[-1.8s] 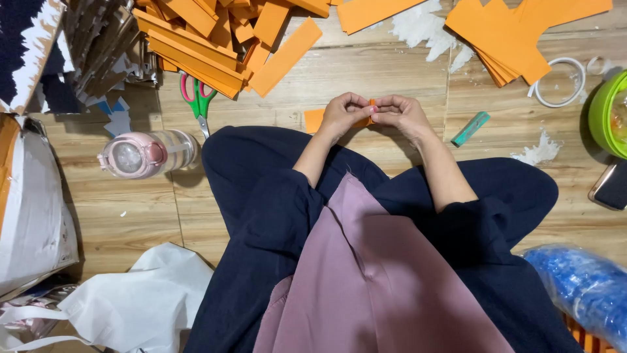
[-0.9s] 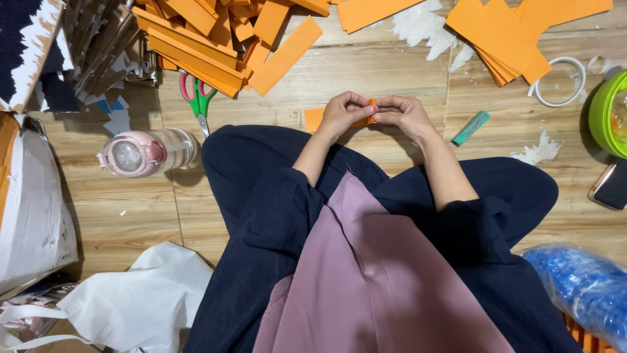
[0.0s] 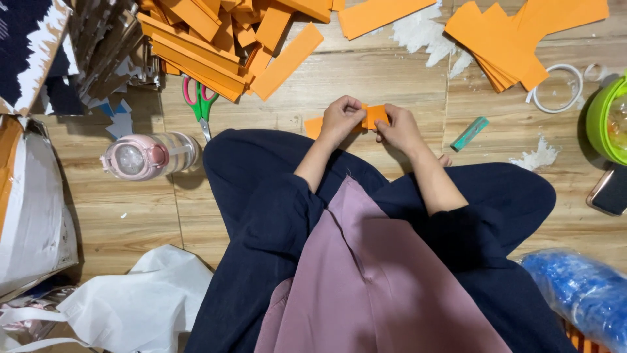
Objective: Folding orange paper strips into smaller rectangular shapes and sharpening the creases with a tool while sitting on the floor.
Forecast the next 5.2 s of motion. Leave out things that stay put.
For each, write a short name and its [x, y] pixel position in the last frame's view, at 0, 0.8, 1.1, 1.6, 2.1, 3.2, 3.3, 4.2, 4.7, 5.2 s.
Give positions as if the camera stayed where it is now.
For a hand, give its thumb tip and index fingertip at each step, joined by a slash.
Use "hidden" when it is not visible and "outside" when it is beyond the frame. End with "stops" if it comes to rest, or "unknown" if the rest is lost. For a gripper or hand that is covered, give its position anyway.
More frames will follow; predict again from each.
orange paper strip: [353, 122] [358, 101] [378, 96] [375, 107] [379, 99] [374, 114] stops
left hand: [365, 115]/[361, 108] [345, 110]/[343, 105] [397, 143]/[392, 123] [346, 104]/[350, 103] [346, 107]/[348, 94] [353, 113]/[350, 117] [353, 114]/[348, 118] [345, 122]/[343, 125] [343, 121]/[338, 122] [342, 123]/[331, 103]
right hand: [376, 124]/[373, 120] [396, 63]/[387, 79] [404, 111]/[399, 108] [404, 114]/[401, 109] [405, 106]/[419, 81] [376, 112]/[382, 114] [375, 113]/[381, 115] [372, 121]/[376, 122] stops

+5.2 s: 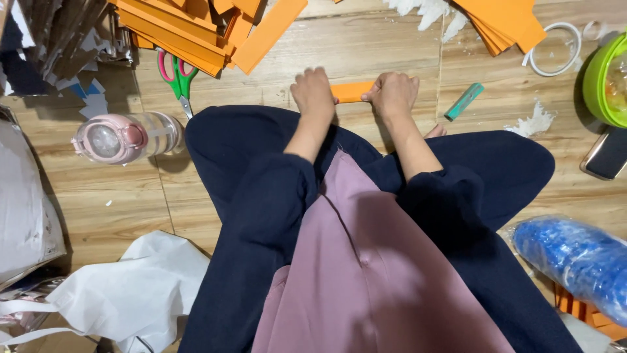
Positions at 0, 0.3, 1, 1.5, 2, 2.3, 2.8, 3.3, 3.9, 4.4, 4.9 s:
orange paper strip: [364, 91] [359, 90] [359, 88] [357, 88] [355, 88] [355, 83] [358, 84] [359, 84] [359, 85] [356, 85] [360, 79]
left hand: [333, 100]/[320, 79] [367, 122]/[363, 76] [372, 93]/[360, 66] [372, 94]/[356, 65] [372, 94]/[361, 64] [371, 92]/[367, 90] [367, 93]/[360, 89] [365, 96]/[356, 81] [361, 97]/[356, 81] [364, 98]/[355, 81] [352, 82]/[348, 86]
right hand: [364, 97]/[372, 97] [367, 88]/[368, 92] [383, 91]/[388, 93] [402, 90]/[404, 92] [383, 98]/[391, 84] [380, 96]/[389, 96] [385, 91]/[390, 94] [403, 83]/[410, 85] [393, 98]/[404, 93] [413, 83]/[412, 81] [379, 99]/[382, 95]

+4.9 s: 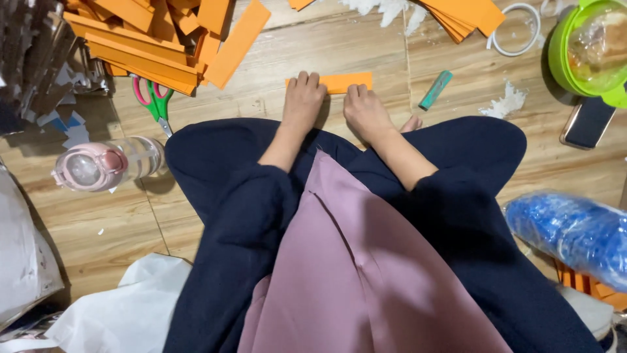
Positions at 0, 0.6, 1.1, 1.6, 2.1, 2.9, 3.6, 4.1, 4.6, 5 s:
orange paper strip: [330, 84] [329, 85] [329, 59] [328, 75] [328, 74] [327, 73] [327, 74] [326, 75] [320, 57] hidden
teal rectangular creasing tool: [436, 89] [436, 89] [436, 89] [388, 93] [337, 97] [328, 38] [335, 108] [323, 16] [415, 63] [410, 58]
left hand: [322, 88]/[319, 92] [322, 90]/[319, 94] [320, 74]/[329, 48] [340, 96]/[329, 54] [335, 114]/[328, 48] [331, 117]/[318, 46] [332, 117]/[318, 45] [330, 114]/[317, 47] [313, 62]/[309, 59] outside
right hand: [351, 102]/[353, 98] [349, 99]/[353, 97] [345, 91]/[344, 89] [406, 65]/[442, 50] [342, 104]/[338, 95] [335, 40]/[336, 39] [342, 112]/[339, 105] [333, 21]/[328, 11] [415, 75]/[424, 65] [406, 57]/[408, 38]

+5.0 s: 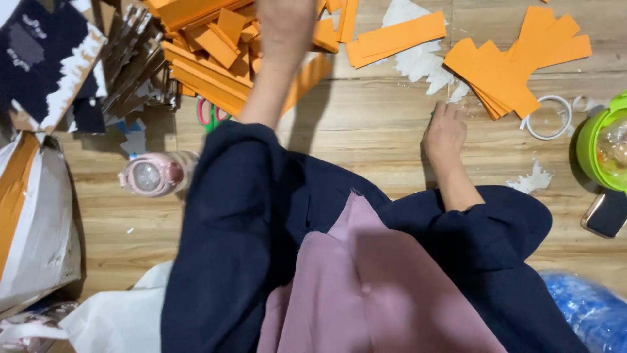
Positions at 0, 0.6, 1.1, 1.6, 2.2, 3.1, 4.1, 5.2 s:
orange paper strip: [400, 36] [397, 46] [396, 47] [408, 67] [376, 126] [375, 123] [373, 131] [374, 134]
teal rectangular creasing tool: [438, 120] [432, 112] [433, 112] [443, 137] [443, 122] stops
left hand: [338, 35]/[340, 5] [359, 64]/[360, 58] [354, 63]/[356, 61] [360, 77]/[370, 66] [340, 133]/[318, 95] [344, 126]/[345, 108] [348, 127]/[348, 119] [346, 141]/[343, 144]
right hand: [436, 120]/[440, 105] [429, 114]/[436, 103] [430, 113]/[437, 101] [487, 92]/[434, 104] [397, 130]/[404, 120] [397, 127]/[404, 114] [366, 130]/[369, 129] [365, 141]/[369, 143]

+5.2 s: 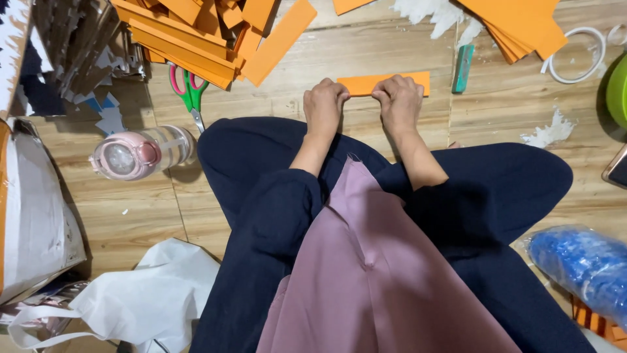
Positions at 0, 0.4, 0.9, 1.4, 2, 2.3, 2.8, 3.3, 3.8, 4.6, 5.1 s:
orange paper strip: [380, 84] [381, 82] [377, 81] [380, 77] [387, 78] [388, 79] [386, 84] [384, 82] [380, 79] [370, 70] [363, 74]
left hand: [349, 94]/[346, 98] [344, 91]/[344, 94] [345, 90]/[332, 85] [370, 87]/[371, 90] [381, 86]/[375, 87] [388, 86]/[381, 85] [390, 88]/[387, 89] [392, 87]/[388, 86] [387, 85]/[384, 86] [344, 56]/[349, 19] [370, 108]/[372, 55]
right hand: [371, 93]/[376, 95] [379, 87]/[379, 90] [373, 85]/[381, 85] [377, 86]/[383, 82] [407, 85]/[410, 81] [410, 83]/[409, 84] [422, 89]/[422, 86] [428, 86]/[427, 83] [396, 103]/[407, 80] [385, 112]/[386, 111] [385, 101]/[395, 92]

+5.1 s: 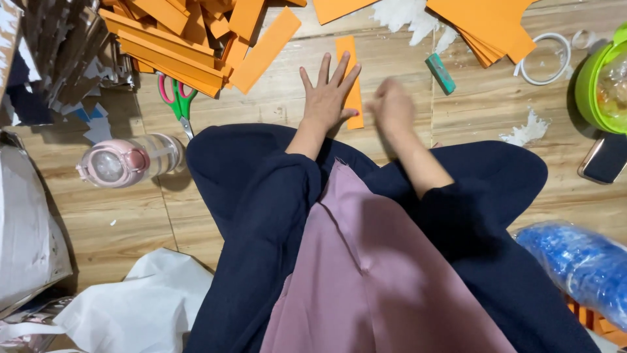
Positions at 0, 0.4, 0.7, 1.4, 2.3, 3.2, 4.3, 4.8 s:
orange paper strip: [350, 82] [350, 85] [350, 83] [347, 80] [349, 83] outside hidden hidden
orange paper strip: [346, 8] [346, 8] [346, 8] [346, 8] [346, 8] [346, 8] outside outside
teal rectangular creasing tool: [441, 74] [385, 79] [356, 94] [355, 92] [356, 73] [472, 96] stops
left hand: [358, 114]/[358, 64] [354, 125]/[350, 62] [354, 123]/[342, 58] [350, 122]/[340, 53] [348, 128]/[343, 57] [305, 17]/outside [329, 18]/[333, 16] [331, 21]/[334, 15]
right hand: [371, 107]/[381, 98] [392, 89]/[390, 74] [361, 98]/[361, 86] [361, 94]/[362, 92] [359, 76]/[360, 69] [438, 71]/[458, 35] [356, 95]/[368, 60] [356, 95]/[368, 60]

